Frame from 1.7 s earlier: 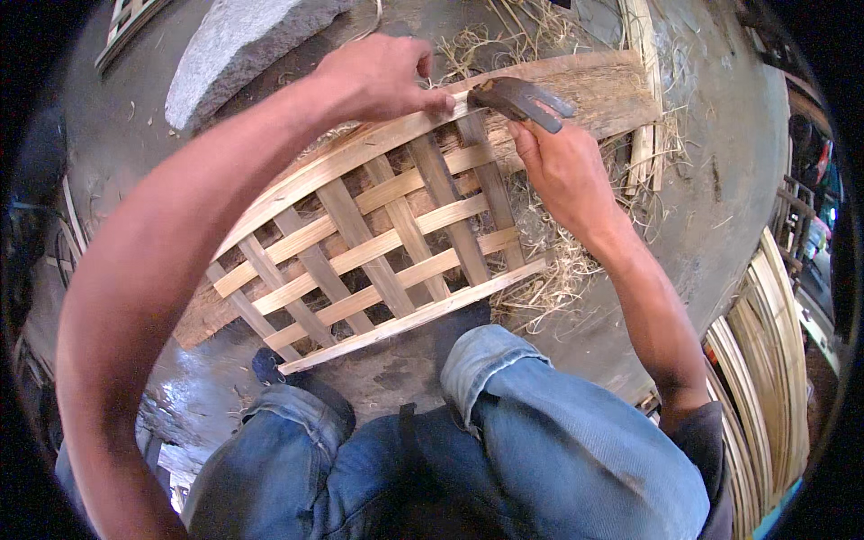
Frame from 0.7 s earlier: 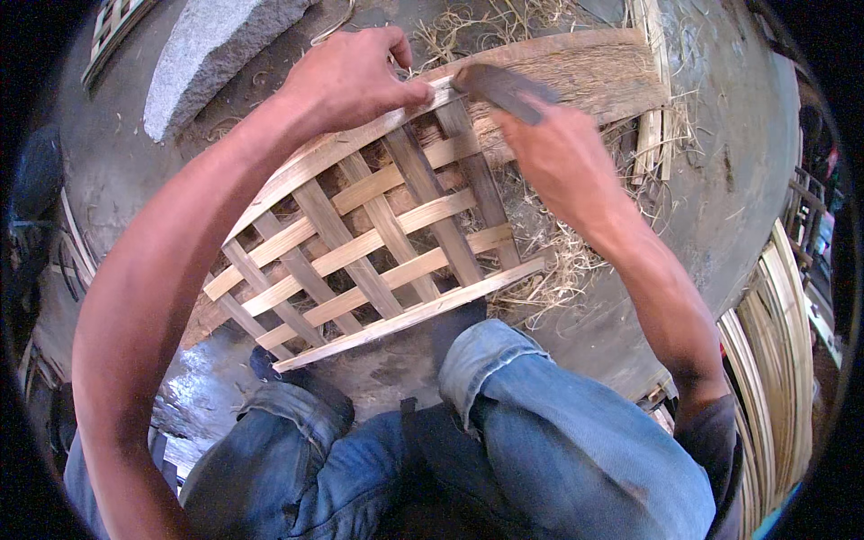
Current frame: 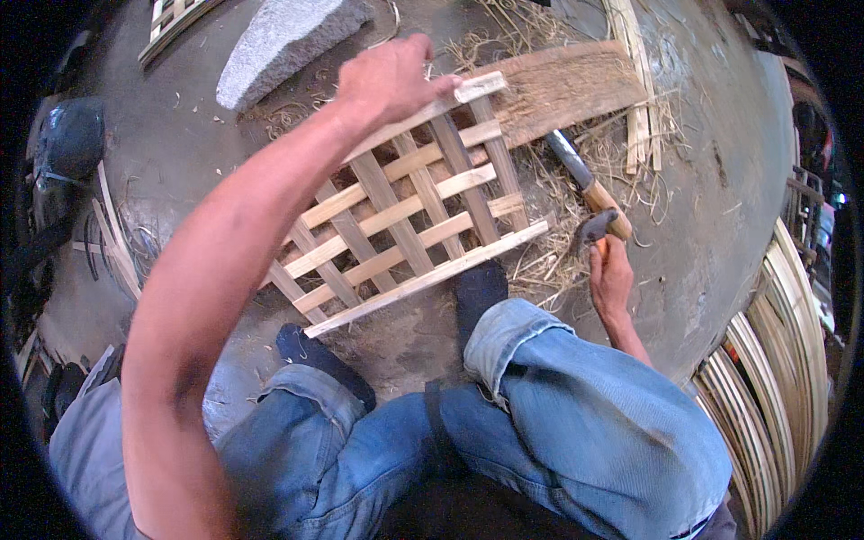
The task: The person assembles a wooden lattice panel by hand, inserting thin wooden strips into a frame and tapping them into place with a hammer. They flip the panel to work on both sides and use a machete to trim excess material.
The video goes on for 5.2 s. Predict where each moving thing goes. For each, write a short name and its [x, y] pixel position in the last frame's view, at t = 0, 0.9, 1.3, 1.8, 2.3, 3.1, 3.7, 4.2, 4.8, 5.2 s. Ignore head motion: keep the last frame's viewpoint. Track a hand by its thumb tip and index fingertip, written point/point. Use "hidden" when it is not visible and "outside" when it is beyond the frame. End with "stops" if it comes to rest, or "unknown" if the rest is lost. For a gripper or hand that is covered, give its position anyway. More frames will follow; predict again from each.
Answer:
woven lattice panel with frame rails: [394, 213] [385, 216] [393, 213] [338, 100] [347, 110] [325, 115] [319, 108] outside outside outside
claw hammer with orange and green handle: [599, 238] [586, 267] stops
left hand: [457, 84]/[419, 59] [274, 294]/[297, 280] [239, 276]/[251, 258] [161, 186]/[169, 169] [171, 189]/[182, 168] [167, 176]/[179, 156] [173, 176]/[176, 153] [144, 160]/[150, 148] [168, 187]/[171, 176] [314, 91]/[294, 51]
right hand: [591, 252]/[603, 238] [522, 180]/[523, 170] [571, 130]/[560, 106] [561, 2]/[527, 4] [543, 17]/[508, 18] [515, 169]/[507, 115] [513, 149]/[502, 106] outside outside [270, 103]/[290, 54]

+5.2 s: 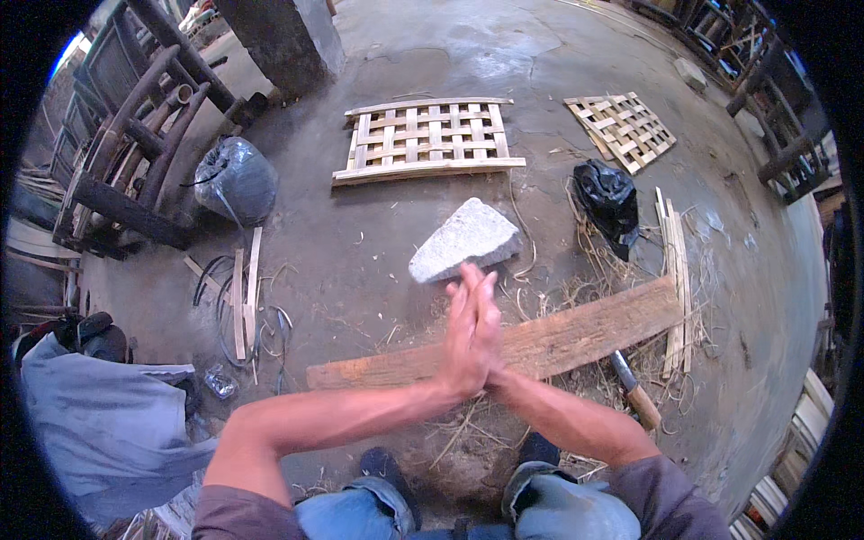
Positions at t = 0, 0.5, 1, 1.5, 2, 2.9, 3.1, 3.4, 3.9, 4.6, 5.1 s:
left hand: [495, 310]/[478, 273] [564, 449]/[576, 430] [509, 392]/[531, 393] [376, 440]/[387, 428] [343, 460]/[346, 454] [345, 449]/[346, 440] [341, 449]/[342, 440] [341, 447]/[342, 438] [343, 425]/[345, 414] [626, 441]/[618, 449] [633, 442]/[622, 447]
right hand: [451, 298]/[467, 268] [541, 322]/[542, 316] [565, 441]/[562, 431] [485, 203]/[486, 205] [472, 197]/[472, 204] [459, 177]/[461, 182] [463, 183]/[467, 191] [449, 172]/[452, 182] [417, 277]/[412, 276] [417, 537]/[420, 534] outside

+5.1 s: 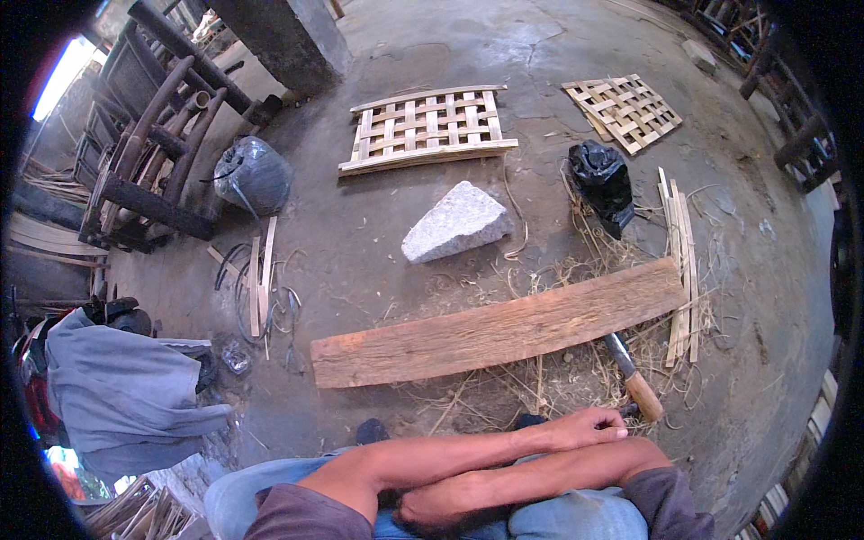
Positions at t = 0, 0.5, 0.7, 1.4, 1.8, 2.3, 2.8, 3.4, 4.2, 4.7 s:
unframed woven lattice panel: [624, 111] [624, 111] [624, 111] [624, 111] [628, 109] [618, 106] [596, 66] [431, 355] [444, 337] [440, 333]
left hand: [627, 434]/[617, 438] [630, 435]/[617, 436] [612, 440]/[602, 437] [536, 473]/[553, 462] [534, 476]/[546, 470] [535, 469]/[546, 463] [552, 452]/[562, 445] [293, 283]/[304, 285] [343, 333]/[344, 325] [352, 327]/[352, 307]
right hand: [408, 517]/[410, 515] [419, 511]/[420, 509] [458, 499]/[458, 495] [634, 160]/[632, 163] [639, 143]/[634, 150] [623, 134]/[622, 135] [628, 120]/[620, 109] [517, 320]/[502, 332] [570, 305]/[577, 293] [552, 375]/[552, 360]

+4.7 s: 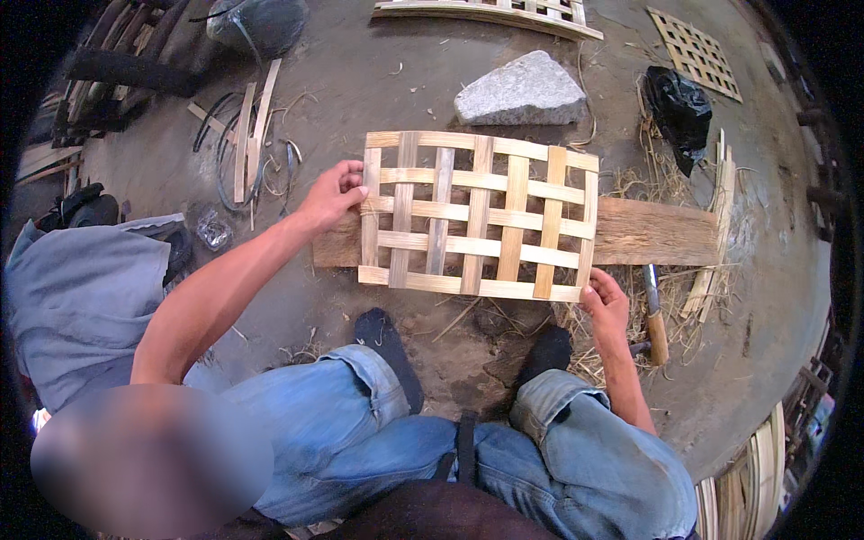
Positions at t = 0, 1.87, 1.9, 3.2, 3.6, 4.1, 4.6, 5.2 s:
unframed woven lattice panel: [479, 213] [492, 184] stops
long thin bamboo strip: hidden hidden hidden [718, 223] [724, 231] [825, 266] [481, 269] [471, 274]
left hand: [365, 191]/[365, 168] [373, 179]/[372, 153] [370, 179]/[368, 154] [353, 187]/[361, 166] [353, 191]/[356, 168] [337, 185]/[336, 159] [342, 225]/[360, 228] [351, 175]/[351, 159]
right hand: [584, 288]/[585, 272] [676, 267]/[679, 262] [694, 266]/[697, 263] [705, 291]/[709, 297] [724, 301]/[723, 294] [797, 327]/[793, 320] [615, 300]/[607, 305] [596, 290]/[592, 293]

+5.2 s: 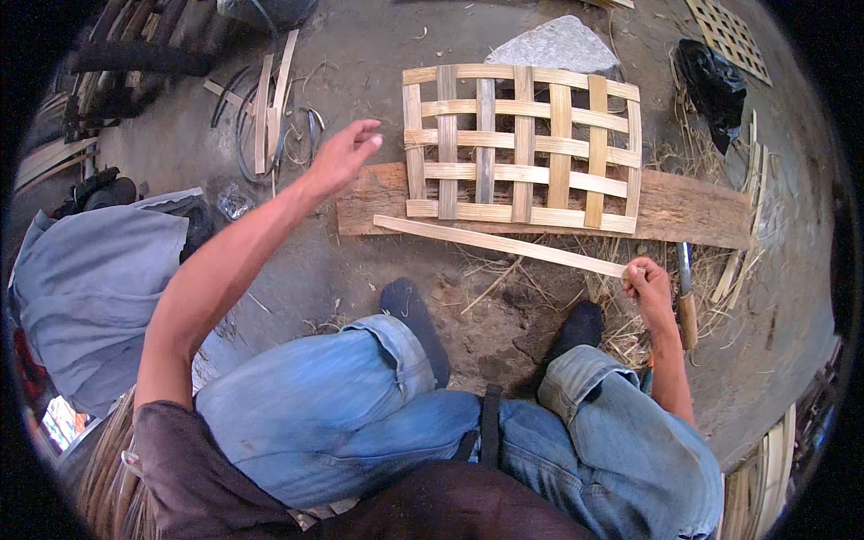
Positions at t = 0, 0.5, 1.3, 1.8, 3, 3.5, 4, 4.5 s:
long thin bamboo strip: [502, 244] [515, 241] [539, 226] [539, 231] [515, 221] [522, 220] [526, 220] [543, 223]
left hand: [377, 140]/[376, 125] [405, 132]/[412, 128] [398, 128]/[409, 125] [395, 126]/[409, 124] [411, 134]/[414, 126] [413, 134]/[417, 128] [416, 130]/[418, 125] [404, 143]/[408, 133]
right hand: [630, 266]/[625, 269] [631, 262]/[626, 256] [645, 239]/[645, 233] [649, 236]/[647, 230] [644, 236]/[645, 214] [656, 235]/[657, 217] stops

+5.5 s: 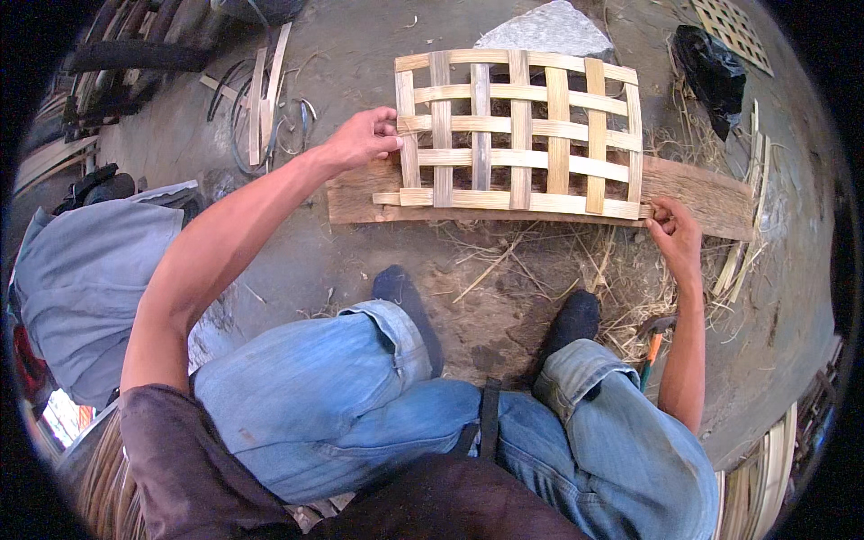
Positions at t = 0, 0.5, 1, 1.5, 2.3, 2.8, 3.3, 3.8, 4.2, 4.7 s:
unframed woven lattice panel: [520, 130] [519, 130] [526, 132] [526, 132] [526, 134] [546, 44] [560, 22] [565, 11] stops
machete with wooden handle: [686, 288] [686, 288] [686, 288] [684, 282] [681, 289] [709, 298] [722, 347] [574, 22] [482, 40] [487, 31]
left hand: [402, 141]/[401, 121] [387, 157]/[389, 128] [367, 135]/[398, 97] [392, 128]/[437, 118] [401, 122]/[437, 110] [402, 83]/[437, 57] [437, 71]/[447, 58] [457, 54]/[462, 34] [461, 56]/[469, 34] [463, 57]/[470, 35]
right hand: [650, 226]/[655, 199] [643, 225]/[653, 197] [670, 365]/[677, 361] [680, 323]/[692, 297] [667, 325]/[683, 311] [703, 344]/[712, 317] [706, 408]/[716, 385] [659, 204]/[681, 96] [591, 176]/[574, 50] [582, 185]/[588, 62]

